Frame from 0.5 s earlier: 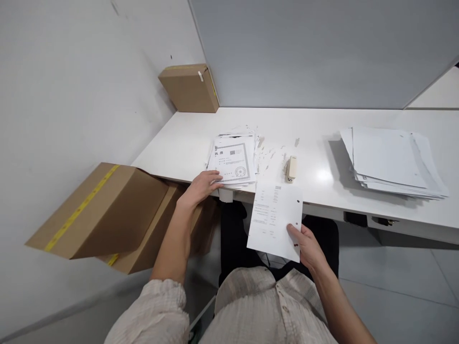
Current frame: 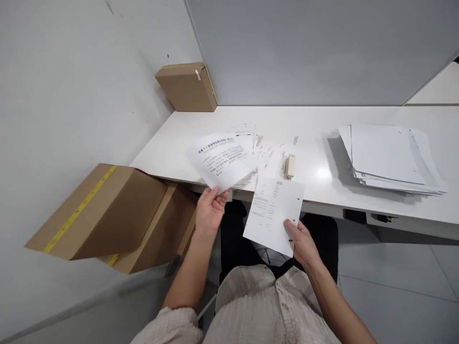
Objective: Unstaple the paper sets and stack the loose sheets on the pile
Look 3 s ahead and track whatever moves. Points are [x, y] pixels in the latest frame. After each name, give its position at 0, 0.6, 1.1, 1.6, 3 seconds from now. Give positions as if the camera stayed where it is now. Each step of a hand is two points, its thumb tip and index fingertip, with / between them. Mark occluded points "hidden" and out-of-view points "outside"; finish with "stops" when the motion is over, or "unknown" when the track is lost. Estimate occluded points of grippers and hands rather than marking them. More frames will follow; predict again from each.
white printed form with punched holes: [275, 216] [279, 218] [282, 224] [297, 162] hidden
certificate sheet with bold text on the reverse: [224, 161] [278, 206] [285, 219] [296, 165] [287, 175]
left hand: [220, 187]/[217, 186] [264, 236]/[263, 244] [256, 207]/[259, 209] [263, 166]/[263, 151] [265, 168]/[269, 161]
right hand: [286, 219]/[282, 213] [297, 218]/[286, 210] [296, 229]/[292, 219] [309, 175]/[308, 165] [303, 181]/[301, 174]

